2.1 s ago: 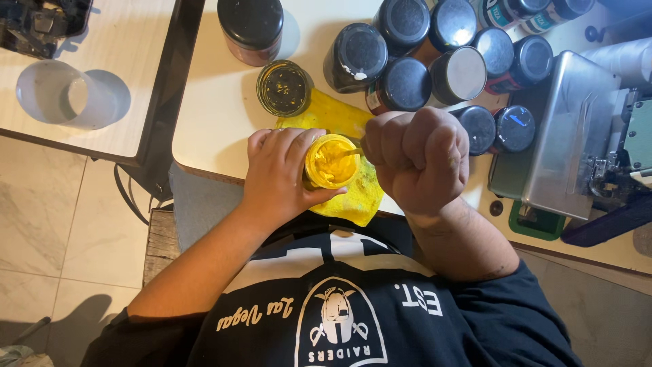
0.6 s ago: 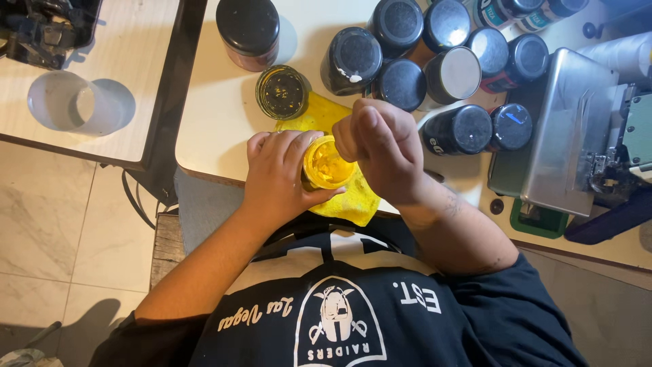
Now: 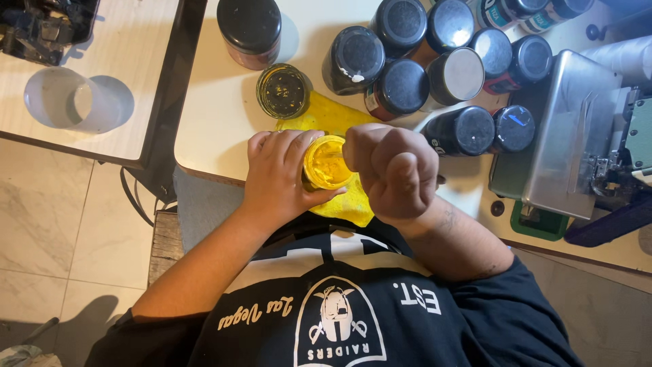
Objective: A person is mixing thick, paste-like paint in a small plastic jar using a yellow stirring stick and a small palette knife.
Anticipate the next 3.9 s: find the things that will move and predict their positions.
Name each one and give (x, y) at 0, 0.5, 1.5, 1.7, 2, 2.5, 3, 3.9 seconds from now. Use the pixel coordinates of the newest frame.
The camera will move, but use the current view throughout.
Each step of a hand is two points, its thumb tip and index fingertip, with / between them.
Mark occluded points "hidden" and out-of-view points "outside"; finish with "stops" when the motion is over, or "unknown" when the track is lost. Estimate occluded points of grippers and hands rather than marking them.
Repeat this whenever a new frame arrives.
thin paint-covered stirring tool: (341, 160) (335, 162) (341, 159) (354, 160) (356, 162) (344, 163) (334, 162) (316, 162)
left hand: (341, 187)/(319, 133) (340, 186)/(319, 133) (342, 185)/(319, 133) (342, 185)/(320, 132) (342, 186)/(321, 131) (338, 185)/(317, 135) (342, 184)/(306, 149) (340, 187)/(314, 140)
right hand: (411, 153)/(382, 181) (378, 133)/(372, 171) (381, 139)/(376, 179) (423, 150)/(407, 189) (421, 155)/(408, 191) (342, 101)/(338, 131) (291, 85)/(306, 119) (308, 114)/(304, 151)

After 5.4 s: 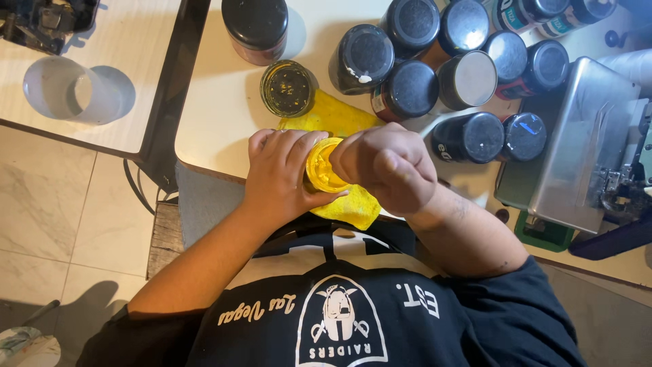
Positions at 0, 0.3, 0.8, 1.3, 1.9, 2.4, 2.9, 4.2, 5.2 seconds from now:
small open plastic jar of yellow paint: (330, 166) (332, 165) (334, 163) (335, 164) (332, 167) (335, 163) (345, 163) stops
thin paint-covered stirring tool: (332, 171) (338, 168) (347, 164) (367, 170) (352, 159) (343, 152) (373, 169) (351, 151) (347, 158)
left hand: (343, 187)/(326, 132) (332, 180)/(317, 139) (344, 189)/(325, 131) (345, 188)/(326, 132) (342, 188)/(325, 134) (345, 188)/(322, 133) (359, 189)/(335, 125) (355, 194)/(337, 135) (353, 194)/(334, 136)
right hand: (382, 153)/(381, 187) (281, 183)/(298, 202) (388, 132)/(395, 169) (476, 144)/(448, 181) (340, 165)/(343, 189) (350, 70)/(367, 111) (446, 160)/(422, 191) (393, 124)/(383, 162) (410, 157)/(393, 195)

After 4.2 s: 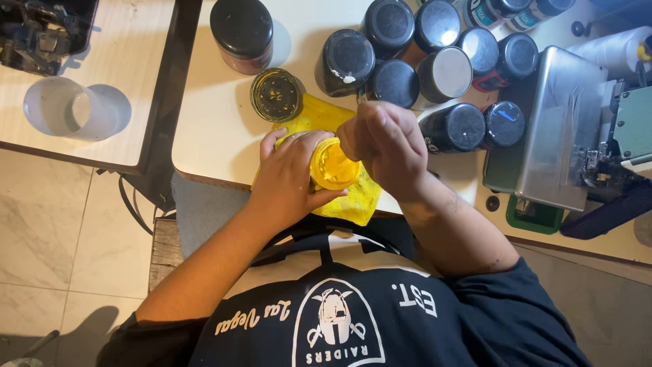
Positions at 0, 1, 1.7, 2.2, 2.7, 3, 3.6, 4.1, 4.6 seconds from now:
thin paint-covered stirring tool: (341, 147) (337, 151) (349, 158) (350, 152) (349, 151) (349, 151) (334, 147) hidden hidden
right hand: (378, 117)/(372, 155) (394, 144)/(383, 183) (410, 136)/(408, 175) (391, 156)/(388, 191) (369, 160)/(362, 189) (401, 162)/(381, 193) (378, 140)/(372, 175) (370, 142)/(368, 177) (333, 170)/(335, 199)

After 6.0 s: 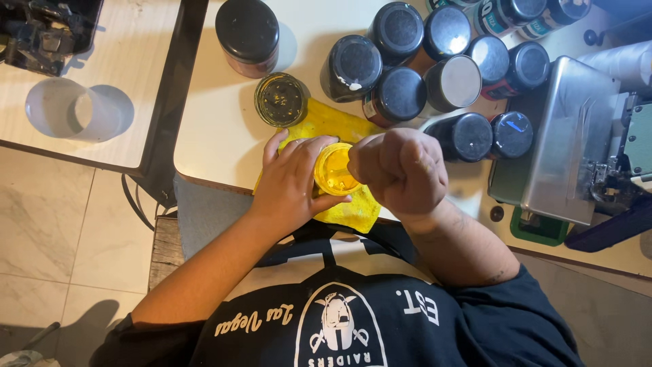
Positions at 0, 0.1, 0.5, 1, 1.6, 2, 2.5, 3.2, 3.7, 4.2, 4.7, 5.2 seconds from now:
thin paint-covered stirring tool: (344, 169) (341, 169) (342, 166) (347, 178) (353, 192) (353, 176) (369, 170) (365, 174) (362, 176) (345, 168) (365, 170) (366, 171)
right hand: (424, 145)/(406, 178) (404, 149)/(395, 183) (391, 129)/(393, 163) (372, 158)/(379, 196) (374, 242)/(402, 240) (367, 116)/(358, 158) (449, 89)/(421, 139) (371, 153)/(357, 182) (450, 166)/(415, 193) (392, 120)/(372, 162) (476, 117)/(432, 162) (357, 206)/(350, 218)

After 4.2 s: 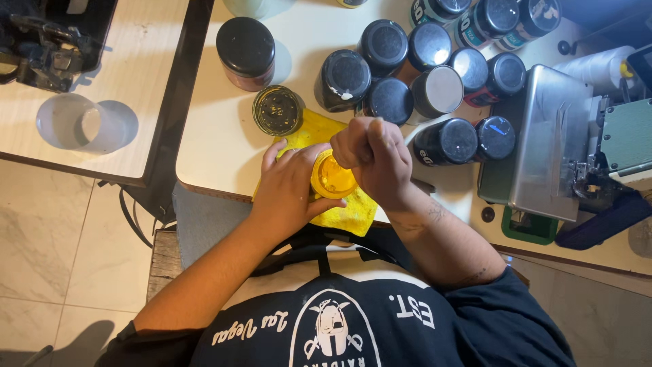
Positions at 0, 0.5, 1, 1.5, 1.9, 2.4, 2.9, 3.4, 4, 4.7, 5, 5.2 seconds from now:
thin paint-covered stirring tool: (339, 170) (358, 171) (359, 171) (359, 172) (346, 178) (330, 186) (344, 172) (350, 180) (356, 191) (363, 176) (342, 175) (353, 170)
right hand: (380, 124)/(364, 164) (455, 118)/(420, 162) (351, 202)/(345, 217) (434, 174)/(397, 199) (416, 190)/(379, 212) (340, 144)/(342, 184) (443, 155)/(392, 192) (353, 123)/(338, 158) (437, 183)/(400, 218) (488, 212)/(422, 224) (436, 209)/(388, 222) (464, 204)/(407, 218)

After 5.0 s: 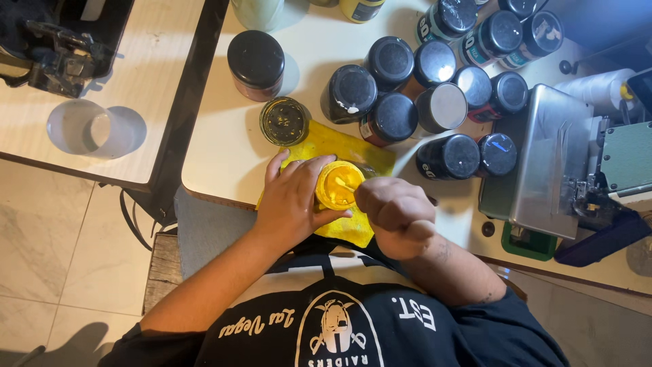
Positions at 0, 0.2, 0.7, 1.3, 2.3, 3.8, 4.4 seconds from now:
right hand: (441, 226)/(392, 235) (469, 223)/(410, 233) (448, 221)/(396, 229) (431, 186)/(384, 219) (455, 190)/(416, 214) (339, 186)/(337, 204) (426, 148)/(395, 189)

